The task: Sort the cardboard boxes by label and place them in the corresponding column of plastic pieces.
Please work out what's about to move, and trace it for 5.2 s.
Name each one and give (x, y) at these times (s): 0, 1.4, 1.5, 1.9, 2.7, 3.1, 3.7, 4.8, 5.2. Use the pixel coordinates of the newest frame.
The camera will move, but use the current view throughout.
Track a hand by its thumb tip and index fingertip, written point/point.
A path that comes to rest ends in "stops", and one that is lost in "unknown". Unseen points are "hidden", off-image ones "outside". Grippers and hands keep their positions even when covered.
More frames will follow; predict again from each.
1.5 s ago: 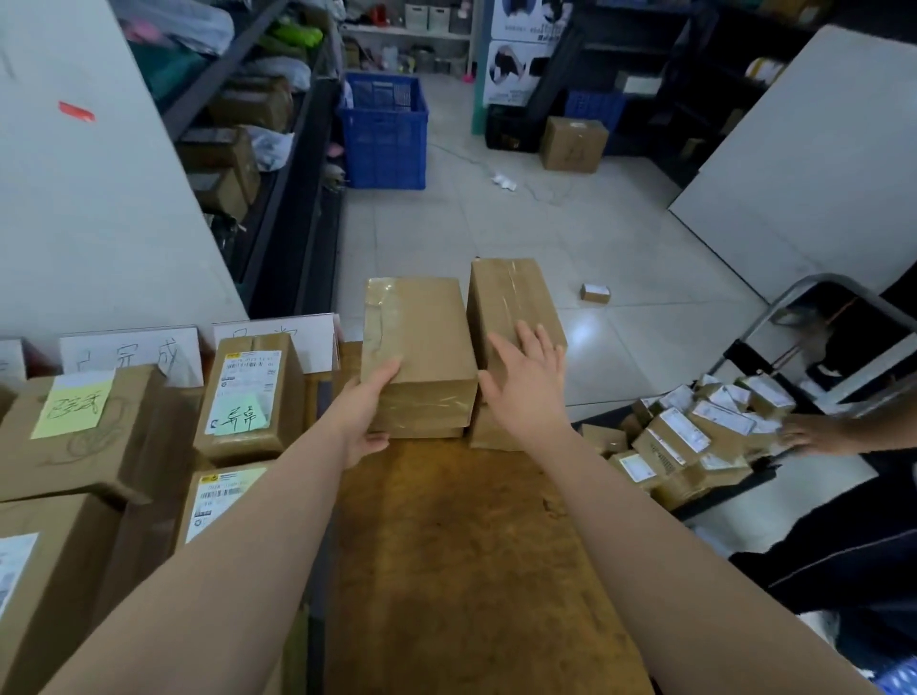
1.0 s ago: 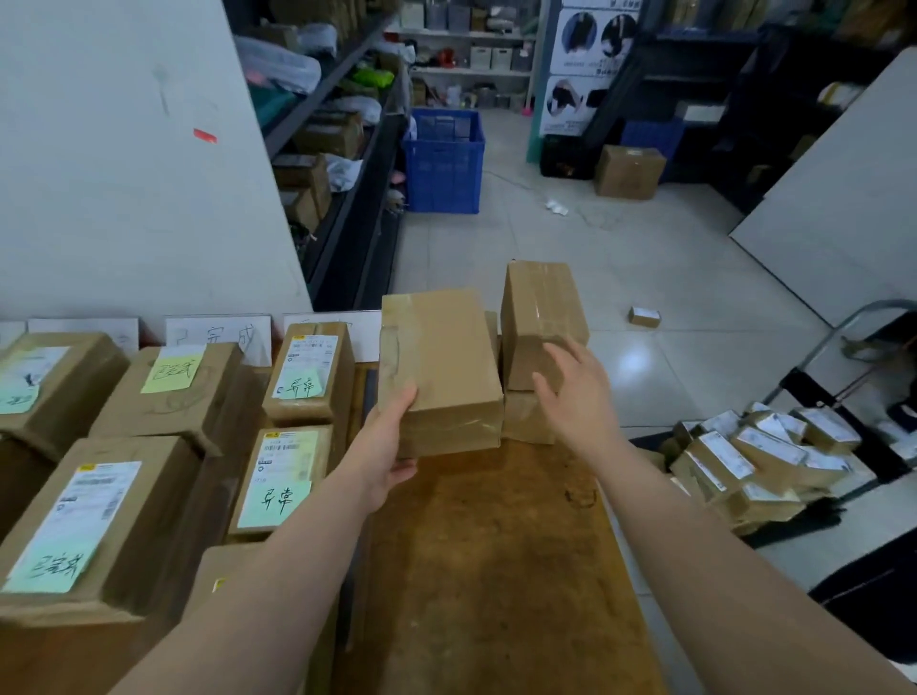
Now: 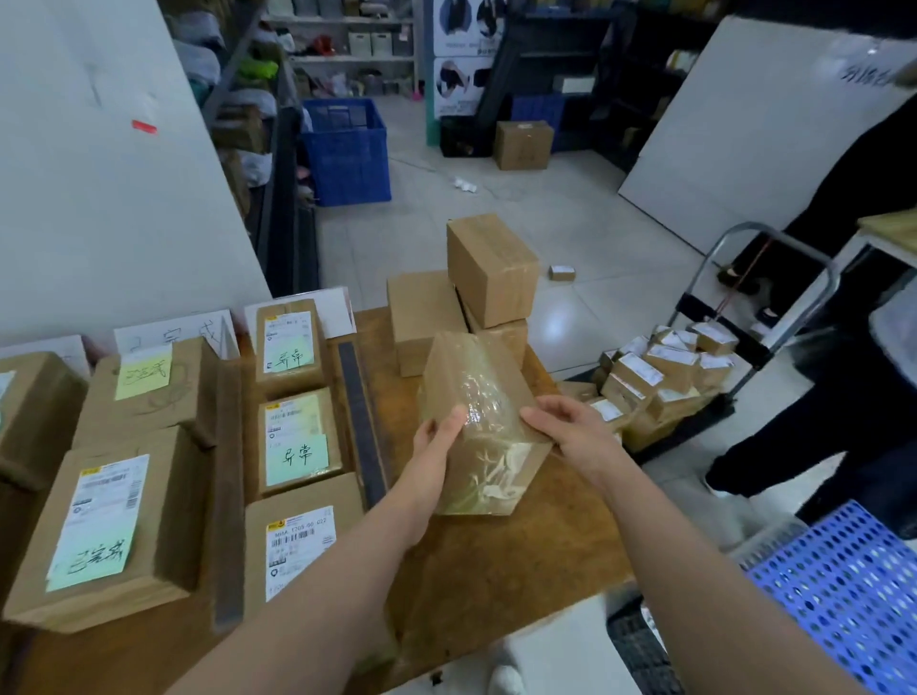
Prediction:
wide cardboard box with green 已完成 note and pen mark: (483, 423) (467, 415) (439, 416) (278, 457) outside outside outside (97, 665) (97, 665)
left hand: (462, 397)/(442, 421) (448, 438)/(423, 434) (418, 444)/(394, 437) (159, 519)/(189, 498) outside outside outside (170, 557)/(181, 505) (417, 371)/(404, 351)
right hand: (517, 409)/(522, 405) (523, 404)/(524, 388) (496, 405)/(494, 386) (319, 454)/(332, 423) outside/(96, 685) outside outside/(148, 680) (331, 542)/(359, 488) (525, 385)/(532, 362)

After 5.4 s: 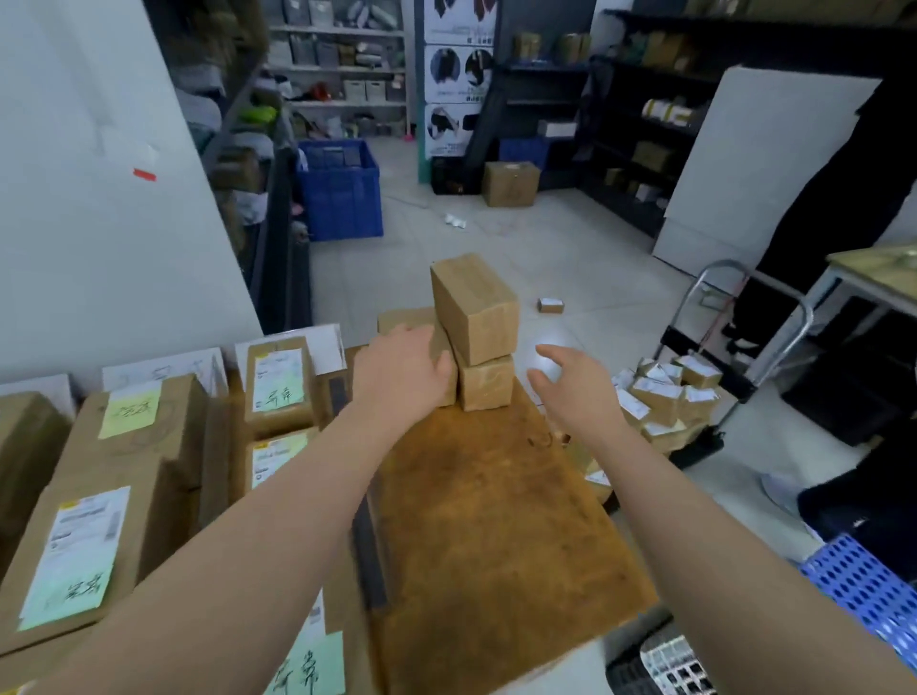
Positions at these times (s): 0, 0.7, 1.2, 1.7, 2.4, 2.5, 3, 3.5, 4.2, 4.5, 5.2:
narrow cardboard box marked 2616 with green 已完成 note: (474, 307) (476, 306) (454, 316) (452, 367) (456, 394) (450, 392) (345, 380) (176, 390) (110, 383) (122, 397) (105, 397)
left hand: (445, 346)/(431, 332) (480, 297)/(458, 290) (489, 303)/(424, 312) (428, 376)/(439, 382) (477, 376)/(431, 398) (480, 380)/(427, 398) (329, 399)/(309, 392) (109, 415)/(129, 405) (29, 392)/(43, 381) (40, 409)/(52, 401) (64, 376)/(72, 354)
right hand: (531, 367)/(539, 345) (523, 299)/(510, 302) (509, 316)/(488, 307) (505, 344)/(486, 343) (497, 385)/(490, 366) (491, 383)/(486, 364) (380, 378)/(380, 361) (181, 389)/(193, 368) (95, 379)/(118, 364) (102, 400)/(129, 386) (156, 375)/(176, 352)

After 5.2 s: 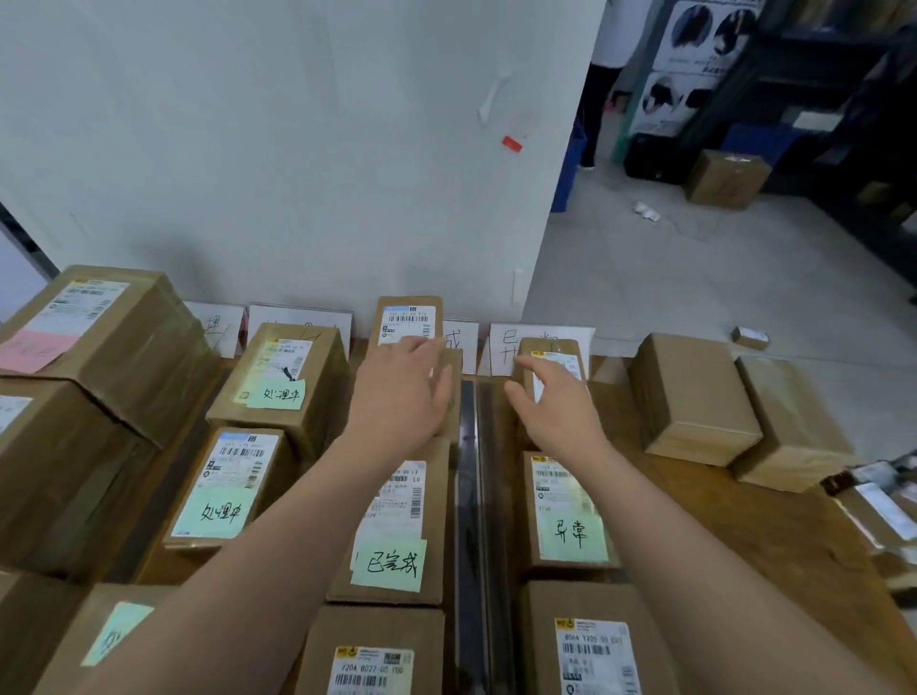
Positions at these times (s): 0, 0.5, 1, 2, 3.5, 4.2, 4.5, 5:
wide cardboard box with green 已完成 note: (692, 397) (692, 397) (692, 397) (737, 443) (750, 509) (445, 523) (407, 508) (404, 489)
left hand: (446, 361)/(441, 333) (708, 418)/(687, 385) (768, 430)/(736, 410) (791, 453)/(724, 426) (806, 556)/(713, 513) (393, 589)/(398, 550) (334, 545)/(367, 548) (330, 519)/(346, 505)
right hand: (510, 377)/(518, 350) (747, 433)/(744, 406) (830, 447)/(810, 419) (826, 447)/(798, 422) (889, 546)/(869, 478) (509, 557)/(525, 507) (445, 543)/(464, 496) (426, 526)/(456, 482)

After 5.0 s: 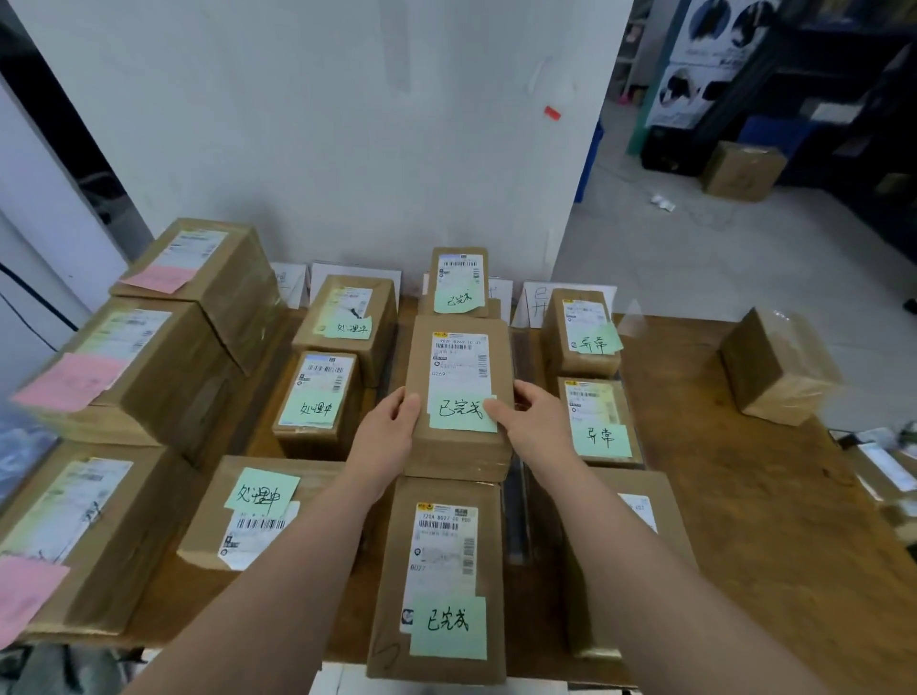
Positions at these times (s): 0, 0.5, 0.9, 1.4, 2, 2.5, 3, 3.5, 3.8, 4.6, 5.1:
narrow cardboard box with green 异常 note: (778, 365) (778, 365) (778, 365) (778, 365) (778, 365) (768, 360) (793, 403) (813, 430) (800, 407) (619, 323) (606, 295)
left hand: (415, 393)/(423, 390) (447, 361)/(442, 348) (634, 383)/(624, 359) (865, 402)/(831, 374) (859, 381)/(821, 368) (841, 384)/(785, 343) (793, 413)/(793, 411) (901, 428)/(779, 424) (888, 427)/(794, 404) (641, 341)/(628, 336) (609, 290)/(606, 293)
right hand: (488, 402)/(508, 377) (534, 386)/(551, 359) (706, 416)/(713, 385) outside outside/(906, 387) (895, 394)/(883, 379) (895, 391)/(861, 394) (892, 430)/(894, 418) (898, 405)/(866, 383) (687, 326)/(672, 310) (652, 292)/(641, 285)

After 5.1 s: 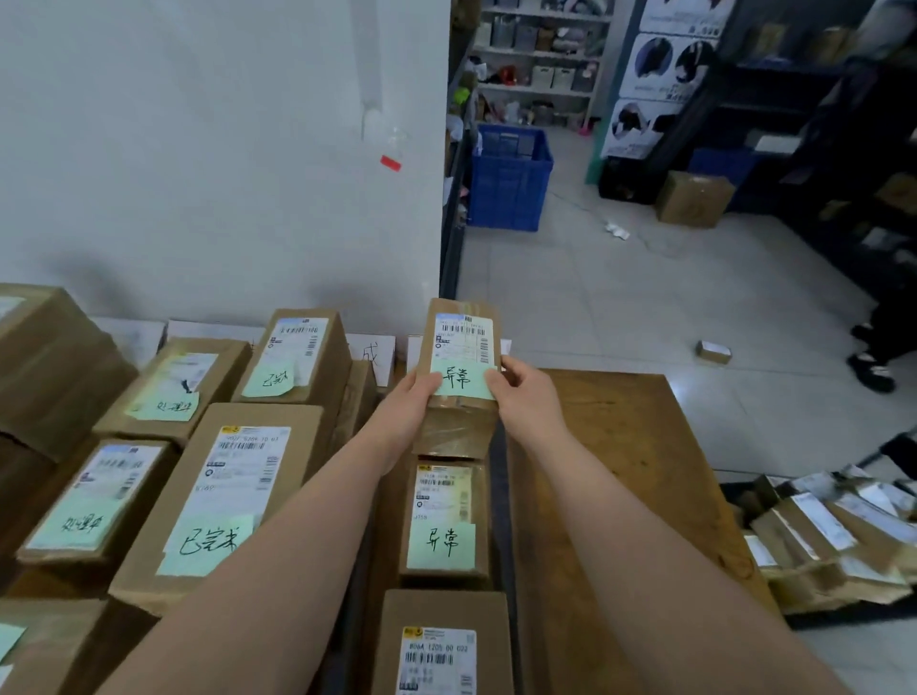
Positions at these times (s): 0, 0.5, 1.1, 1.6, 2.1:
left hand: (436, 369)/(446, 368) (436, 364)/(439, 365) (437, 361)/(421, 358) (453, 375)/(442, 362) (449, 365)/(417, 353)
right hand: (490, 370)/(486, 359) (485, 358)/(485, 353) (476, 358)/(479, 348) (491, 366)/(488, 364) (488, 359)/(502, 352)

